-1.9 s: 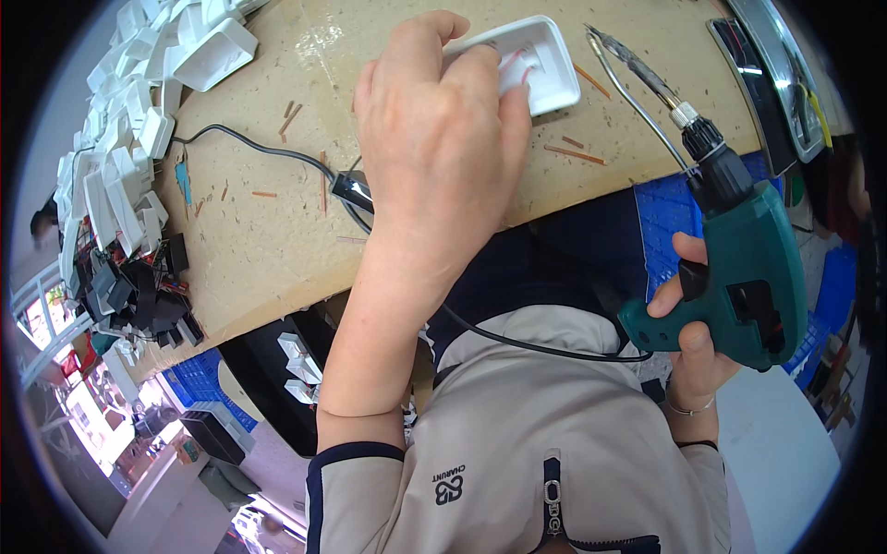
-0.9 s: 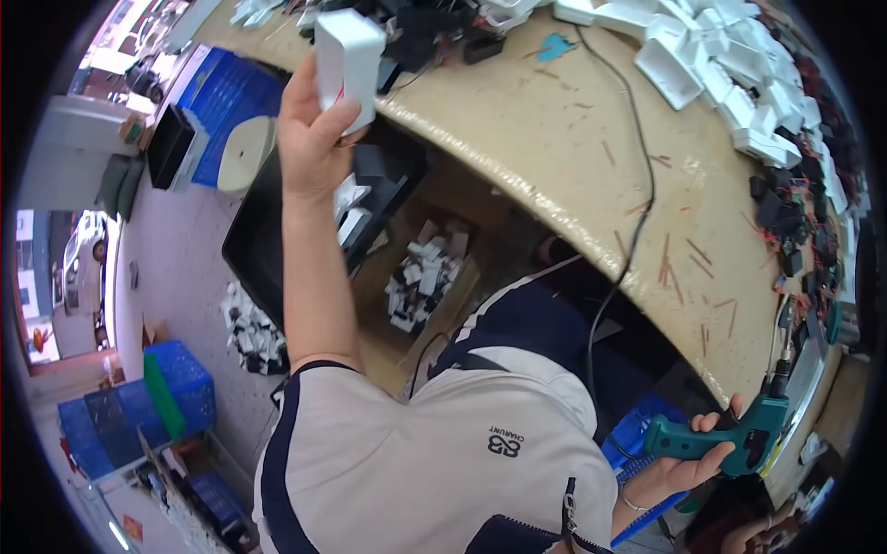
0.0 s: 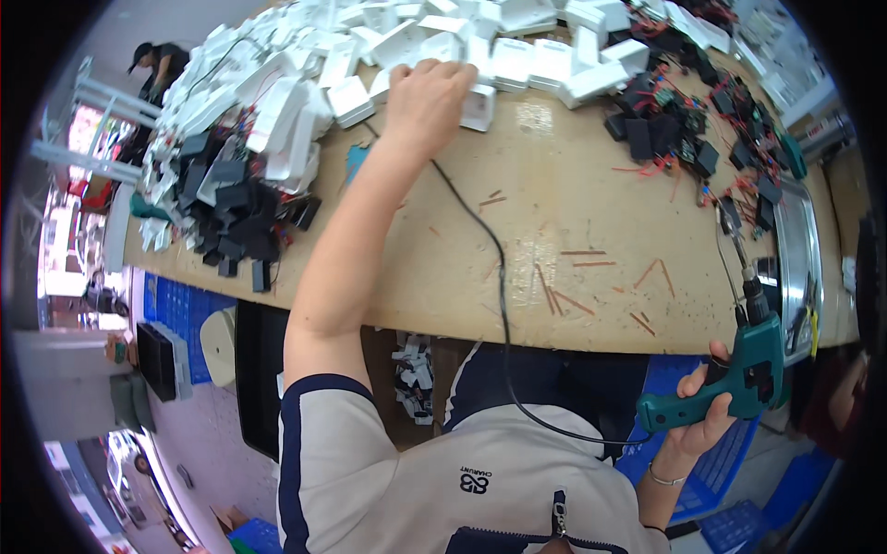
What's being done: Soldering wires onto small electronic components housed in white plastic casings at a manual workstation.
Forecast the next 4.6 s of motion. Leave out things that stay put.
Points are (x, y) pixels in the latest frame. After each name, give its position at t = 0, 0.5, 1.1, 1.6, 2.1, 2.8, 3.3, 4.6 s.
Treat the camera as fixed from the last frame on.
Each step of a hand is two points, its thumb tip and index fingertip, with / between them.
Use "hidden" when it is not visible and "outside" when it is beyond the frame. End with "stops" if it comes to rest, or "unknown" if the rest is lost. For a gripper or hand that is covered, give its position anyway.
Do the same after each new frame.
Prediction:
green soldering gun: (754, 367) (753, 373) (756, 381) (755, 367) (740, 363) (719, 292) (709, 284) hidden
white plastic casing: (460, 104) (633, 247) (630, 241) (630, 241) (630, 241) (630, 241) (630, 241) (646, 252)
black battery with wired circuit board: hidden hidden (633, 143) (576, 153) stops
black battery with wired circuit board: hidden hidden (618, 123) (498, 224) (490, 236) (479, 253) (473, 253) (538, 275)
left hand: (461, 89)/(470, 76) (629, 236)/(642, 215) (626, 103)/(623, 88) (519, 182)/(522, 167) (546, 221)/(574, 200) (557, 221)/(561, 210) (548, 218)/(556, 209) (638, 280)/(643, 278)
right hand: (728, 396)/(738, 342) (730, 402)/(744, 353) (734, 406)/(749, 358) (734, 409)/(735, 349) (725, 401)/(723, 338) (719, 321)/(700, 267) (712, 303)/(693, 258) unknown

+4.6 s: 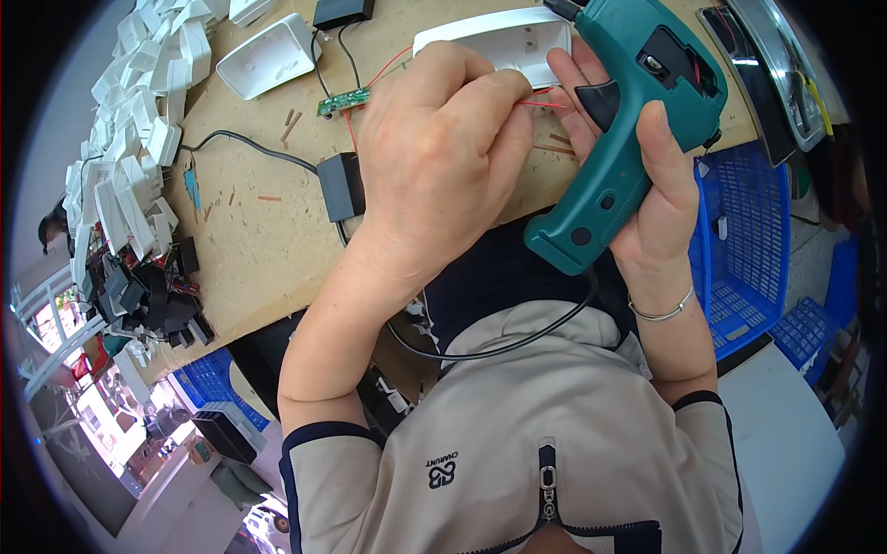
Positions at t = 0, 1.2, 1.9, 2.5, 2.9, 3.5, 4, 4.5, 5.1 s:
green soldering gun: hidden (721, 280) (707, 272) (699, 238) (701, 234) (703, 233) (703, 232) (702, 234) (704, 239)
white plastic casing: (495, 53) (512, 53) stops
left hand: (509, 98)/(514, 90) (545, 42)/(531, 37) (550, 43)/(536, 45) (540, 39)/(530, 44) (538, 39)/(528, 45) (539, 38)/(528, 43) (537, 40)/(527, 44) (537, 41)/(525, 42) (532, 47)/(523, 49)

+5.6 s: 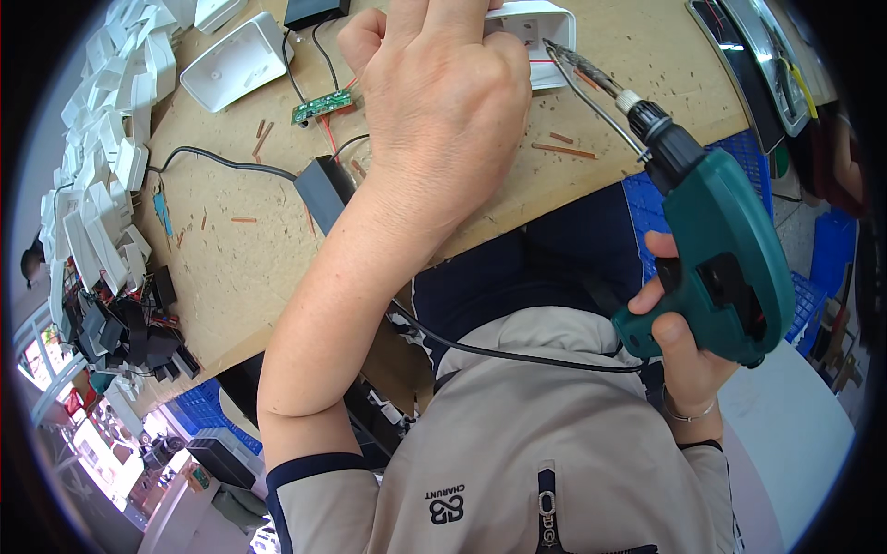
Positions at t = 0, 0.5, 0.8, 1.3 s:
green soldering gun: (723, 253) (766, 241) (716, 124) (677, 81)
left hand: (533, 28)/(523, 32) (531, 46)/(531, 34) (509, 90)/(516, 62) (498, 88)/(514, 75)
right hand: (664, 316)/(682, 223) (732, 305)/(721, 189) (723, 172)/(668, 84) (684, 103)/(628, 41)

